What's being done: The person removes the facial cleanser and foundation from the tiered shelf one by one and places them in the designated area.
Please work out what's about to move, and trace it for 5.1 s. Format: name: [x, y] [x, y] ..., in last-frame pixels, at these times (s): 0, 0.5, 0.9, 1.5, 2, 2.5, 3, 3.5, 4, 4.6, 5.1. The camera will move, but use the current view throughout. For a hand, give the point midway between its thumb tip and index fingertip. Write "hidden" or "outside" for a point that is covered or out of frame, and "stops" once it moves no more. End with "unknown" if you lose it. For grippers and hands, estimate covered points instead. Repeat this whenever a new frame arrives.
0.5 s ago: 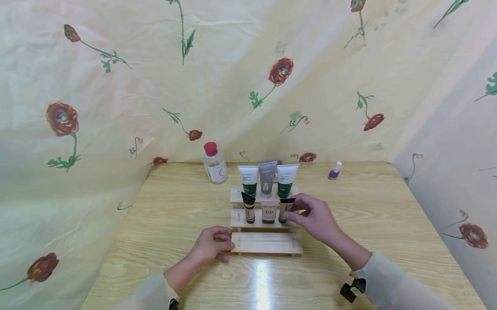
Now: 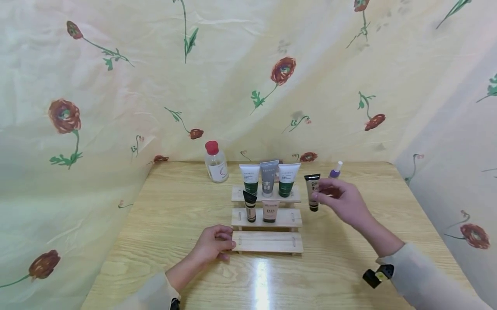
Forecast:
tan foundation tube with black cap: [313, 192] [323, 200] [319, 207] stops
pink BB cream tube: [270, 211] [270, 211] [270, 211] [270, 211] [270, 211] [270, 211] [270, 211] [270, 211] [270, 212] [272, 211] [300, 201]
right hand: [321, 190] [333, 196] [326, 202] [326, 201] [329, 203] [331, 196] [300, 205] [285, 211] [281, 213] [282, 212] [311, 199]

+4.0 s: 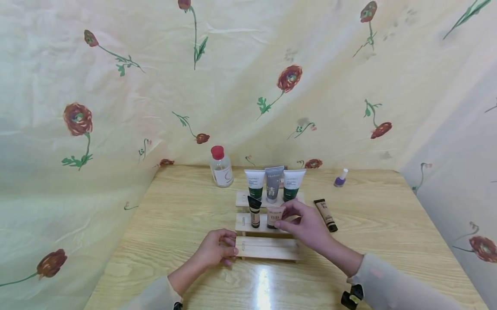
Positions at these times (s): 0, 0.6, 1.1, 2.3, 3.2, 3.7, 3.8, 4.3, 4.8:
pink BB cream tube: [274, 217] [276, 217] [305, 207] [346, 213] stops
right hand: [285, 219] [286, 218] [316, 205] [355, 208] [355, 209] [354, 196] [348, 194] [306, 206] [272, 214]

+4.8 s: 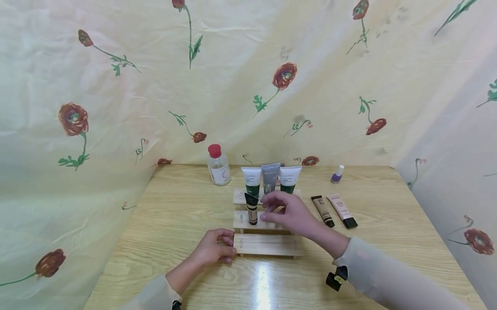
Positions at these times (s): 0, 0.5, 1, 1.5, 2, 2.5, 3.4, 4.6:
black and beige foundation tube: [252, 209] [252, 209] [252, 211] [286, 208] [340, 190] [365, 194] [362, 209] [356, 204]
right hand: [269, 211] [260, 210] [260, 211] [294, 207] [349, 187] [374, 188] [369, 203] [350, 182]

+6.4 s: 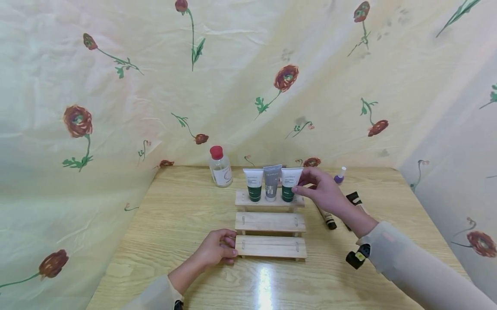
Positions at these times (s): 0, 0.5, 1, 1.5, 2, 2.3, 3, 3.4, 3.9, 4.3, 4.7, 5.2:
white and green cleanser tube: [290, 185] [302, 184] [330, 206] [341, 244] [334, 253] stops
right hand: [302, 185] [313, 185] [342, 206] [351, 238] [344, 248] [341, 249] [341, 249] [345, 244] [330, 203] [302, 188] [286, 182] [281, 183]

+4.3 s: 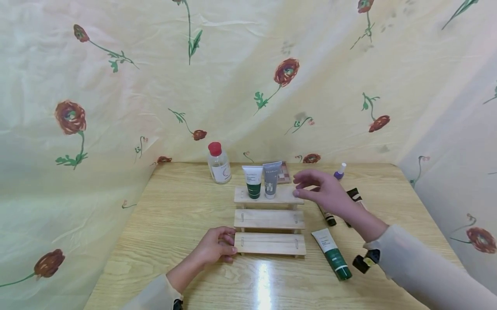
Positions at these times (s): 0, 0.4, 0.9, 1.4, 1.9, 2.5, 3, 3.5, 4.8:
gray cleanser tube: [271, 179] [271, 179] [271, 178] [276, 178] [309, 182] [353, 220] [365, 251] [367, 259] [373, 272]
right hand: [302, 185] [285, 179] [281, 180] [284, 178] [318, 181] [363, 218] [375, 245] [374, 251] [375, 238]

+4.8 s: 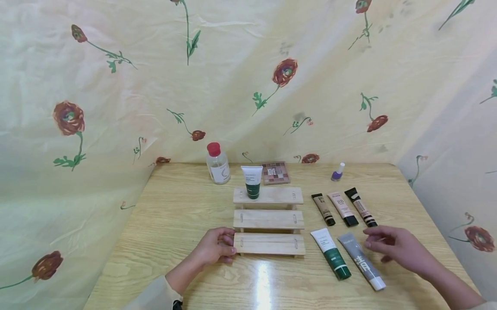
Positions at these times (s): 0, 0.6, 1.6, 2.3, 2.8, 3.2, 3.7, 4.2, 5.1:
white and green cleanser tube: [252, 182] [252, 182] [252, 182] [253, 182] [276, 175] [323, 187] [368, 218] [395, 249] [396, 263]
right hand: [373, 238] [319, 192] [268, 181] [264, 182] [288, 174] [334, 185] [382, 214] [407, 242] [406, 254]

